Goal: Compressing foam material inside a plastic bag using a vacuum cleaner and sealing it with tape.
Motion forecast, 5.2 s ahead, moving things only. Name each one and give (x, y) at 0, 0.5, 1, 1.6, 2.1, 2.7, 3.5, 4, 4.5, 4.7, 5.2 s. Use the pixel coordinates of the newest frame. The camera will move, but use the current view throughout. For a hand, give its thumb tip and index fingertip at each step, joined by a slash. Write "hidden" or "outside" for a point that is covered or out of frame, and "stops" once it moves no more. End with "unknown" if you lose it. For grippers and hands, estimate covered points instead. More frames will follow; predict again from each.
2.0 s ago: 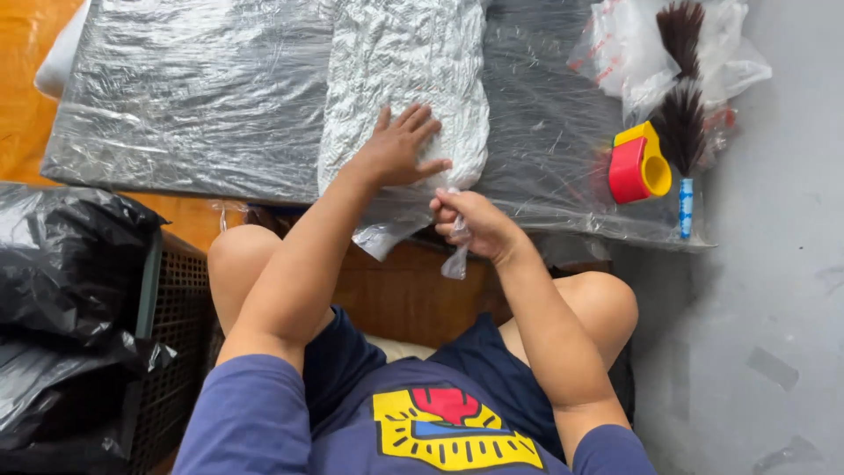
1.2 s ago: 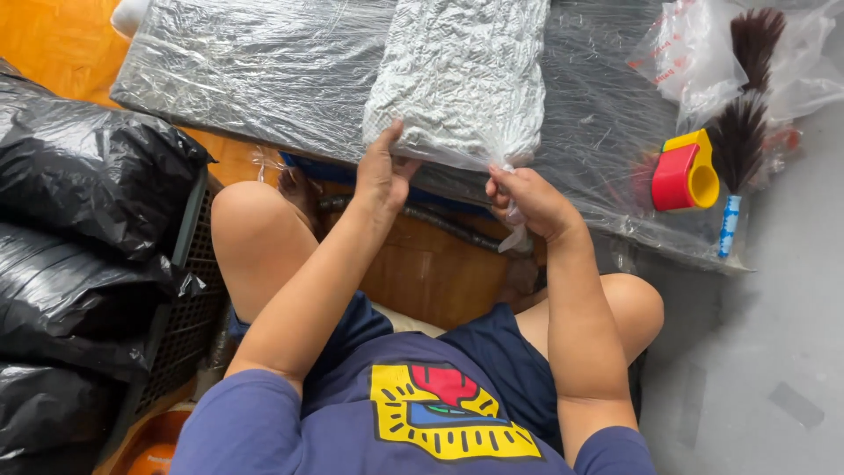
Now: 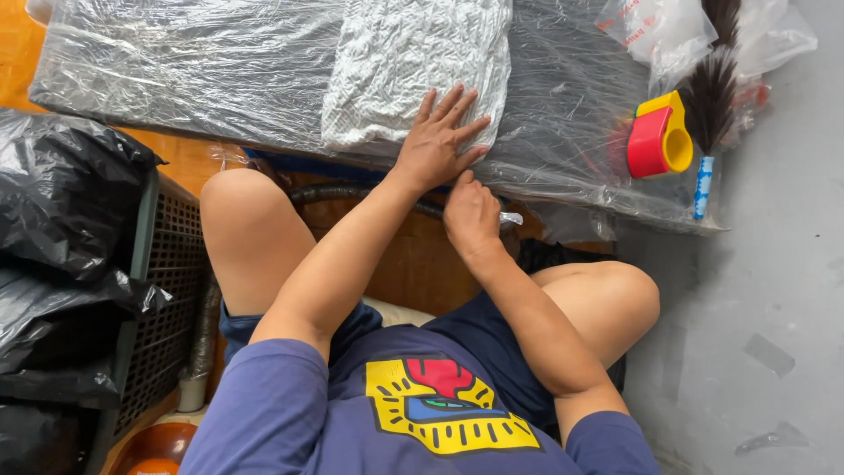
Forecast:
clear plastic bag of white foam: (418, 66) (418, 59) (430, 62) (423, 51) (424, 45) (426, 43) (429, 50) (436, 54) (431, 67) (430, 70) (422, 82)
left hand: (488, 151)/(487, 118) (455, 181)/(452, 184) (466, 177)/(464, 180) (459, 177)/(462, 182) (459, 174)/(461, 179) (466, 185)/(461, 186) (468, 189)/(467, 188) (476, 190)/(470, 190) (459, 186)/(470, 194) stops
right hand: (463, 190)/(466, 186) (455, 185)/(464, 187) (460, 199)/(472, 186) (465, 197)/(463, 181) (469, 188)/(457, 193) (461, 198)/(471, 204) (461, 208)/(468, 205) (457, 226)/(462, 223) (624, 144)/(642, 131) (646, 149)/(682, 140) (662, 141)/(679, 139)

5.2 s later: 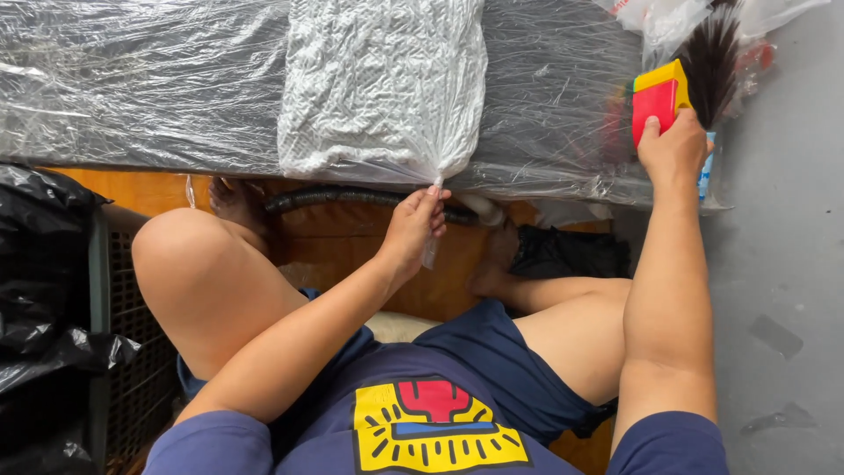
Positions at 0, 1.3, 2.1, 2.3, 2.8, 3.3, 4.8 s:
clear plastic bag of white foam: (384, 79) (381, 96) (379, 109) (381, 111) (379, 116) (376, 118) (373, 123)
red and yellow tape dispenser: (661, 102) (583, 154) (475, 209) (474, 208) (476, 207) (485, 206) (484, 205)
right hand: (654, 120)/(673, 117) (610, 151)/(604, 157) (496, 208)/(496, 204) (495, 207)/(496, 203) (500, 200)/(496, 201) (516, 197)/(509, 199) (513, 196)/(506, 197)

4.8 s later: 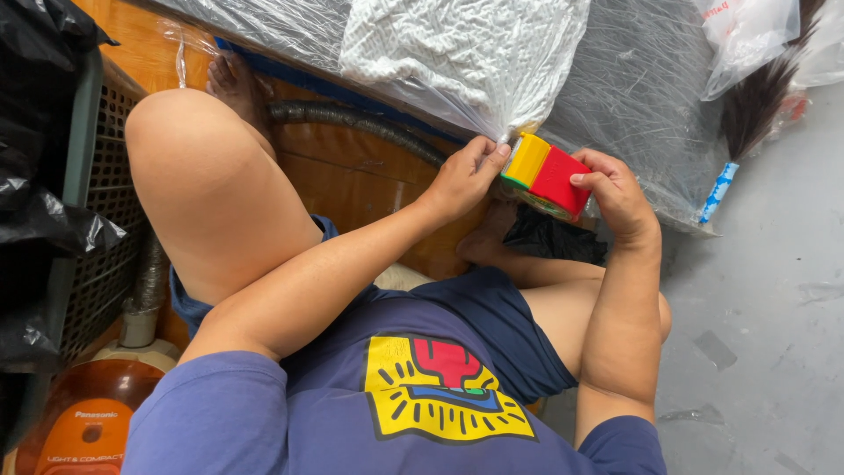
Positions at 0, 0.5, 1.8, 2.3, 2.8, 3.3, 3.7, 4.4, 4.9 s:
clear plastic bag of white foam: (466, 47) (470, 48) (476, 46) (475, 47) (471, 50) (464, 58) (465, 64) stops
red and yellow tape dispenser: (547, 175) (550, 174) (545, 174) (548, 171) (548, 170) (573, 194) (585, 218) (581, 224) (567, 226)
left hand: (506, 150)/(500, 164) (508, 153)/(500, 160) (506, 142)/(500, 164) (505, 153)/(495, 163) (504, 150)/(491, 159) (504, 146)/(486, 162) stops
right hand: (577, 174)/(567, 173) (579, 174)/(568, 172) (574, 172)/(562, 172) (575, 170)/(562, 169) (562, 166)/(560, 173) (584, 197)/(585, 199) (598, 223)/(603, 225) (590, 227)/(594, 233) (578, 229)/(582, 235)

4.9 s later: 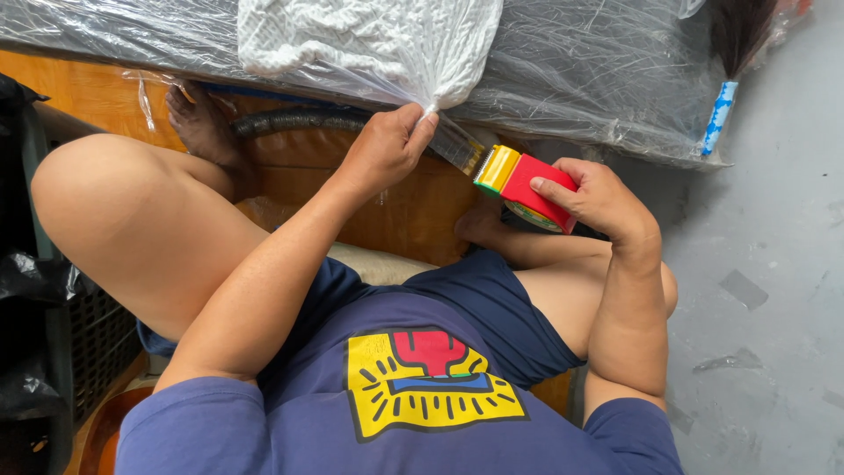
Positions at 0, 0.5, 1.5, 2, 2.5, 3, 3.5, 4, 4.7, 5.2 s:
clear plastic bag of white foam: (371, 40) (369, 41) (361, 27) outside outside outside outside stops
red and yellow tape dispenser: (526, 187) (519, 188) (505, 211) (668, 11) (650, 32) stops
strip of clear tape: (456, 144) (453, 145) (444, 141) (449, 132) (446, 130) (434, 128) (439, 136) (440, 132) (435, 132) (426, 130)
left hand: (434, 121)/(416, 142) (435, 121)/(416, 140) (427, 124)/(407, 135) (429, 117)/(412, 134) (429, 114)/(413, 133) (420, 110)/(410, 139) (418, 109)/(412, 140) (428, 107)/(402, 134) (422, 98)/(400, 136) (417, 102)/(394, 137)
right hand: (541, 188)/(548, 193) (527, 186)/(540, 193) (507, 201)/(524, 203) (658, 39)/(677, 31) (484, 110)/(479, 100) (438, 128)/(450, 133) (448, 136)/(446, 130) (452, 127)/(449, 125) (460, 138)/(452, 126) (434, 132)/(428, 126)

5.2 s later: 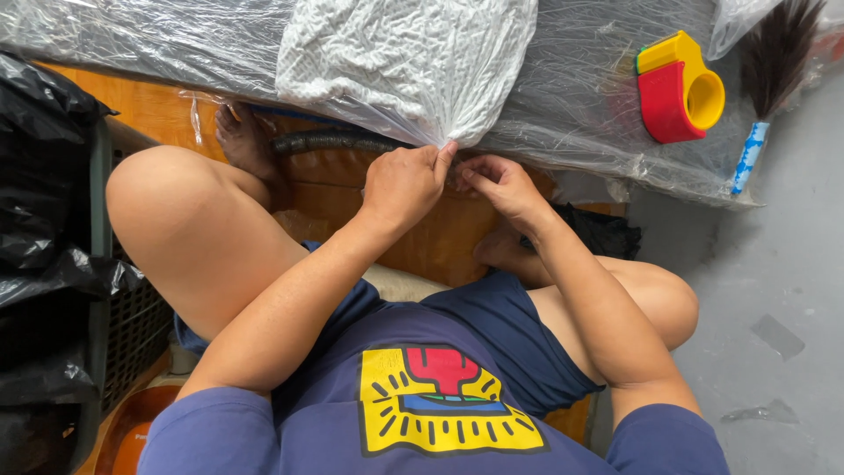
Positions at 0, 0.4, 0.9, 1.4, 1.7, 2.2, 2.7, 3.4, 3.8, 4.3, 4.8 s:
clear plastic bag of white foam: (409, 58) (409, 43) (394, 43) (399, 49) (397, 55) (397, 61) (403, 75) (392, 87) (398, 91) (398, 93) (392, 98)
strip of clear tape: (458, 173) (416, 170) (372, 167) (385, 180) (367, 172) (394, 185) (424, 199) (445, 196) (453, 197) stops
left hand: (453, 149)/(429, 179) (434, 154)/(421, 188) (411, 159)/(434, 181) (402, 166)/(423, 182) (404, 173)/(418, 186) (414, 171)/(423, 180) (432, 190)/(441, 200) (419, 175)/(425, 204) (438, 194)/(429, 197) (434, 196)/(431, 198) (431, 193)/(431, 193)
right hand: (465, 174)/(459, 168) (431, 162)/(429, 159) (403, 170)/(405, 164) (402, 191)/(416, 195) (441, 199)/(469, 207) (357, 178)/(353, 177) (433, 204)/(438, 195) (468, 200)/(466, 196) (470, 201)/(468, 194) stops

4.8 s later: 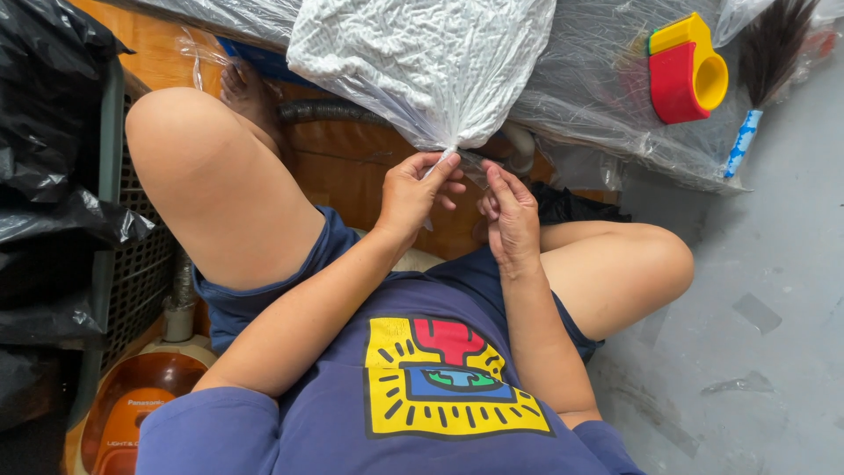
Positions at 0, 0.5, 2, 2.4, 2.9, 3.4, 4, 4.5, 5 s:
strip of clear tape: (472, 166) (472, 168) (476, 166) (472, 166) (467, 171) (469, 169) (467, 160) (441, 153) (443, 153)
left hand: (454, 155)/(452, 158) (455, 155)/(453, 158) (454, 158)/(449, 160) (453, 158)/(448, 159) (453, 160)/(449, 161) (453, 157)/(451, 159) (451, 160)/(452, 160) (436, 157)/(441, 168) (440, 162)/(438, 164)
right hand: (494, 171)/(488, 162) (486, 179)/(486, 167) (498, 173)/(504, 165) (491, 176)/(487, 165) (480, 180)/(475, 179) (488, 175)/(482, 169) (479, 165)/(476, 169) (432, 151)/(429, 153) (434, 146)/(426, 152)

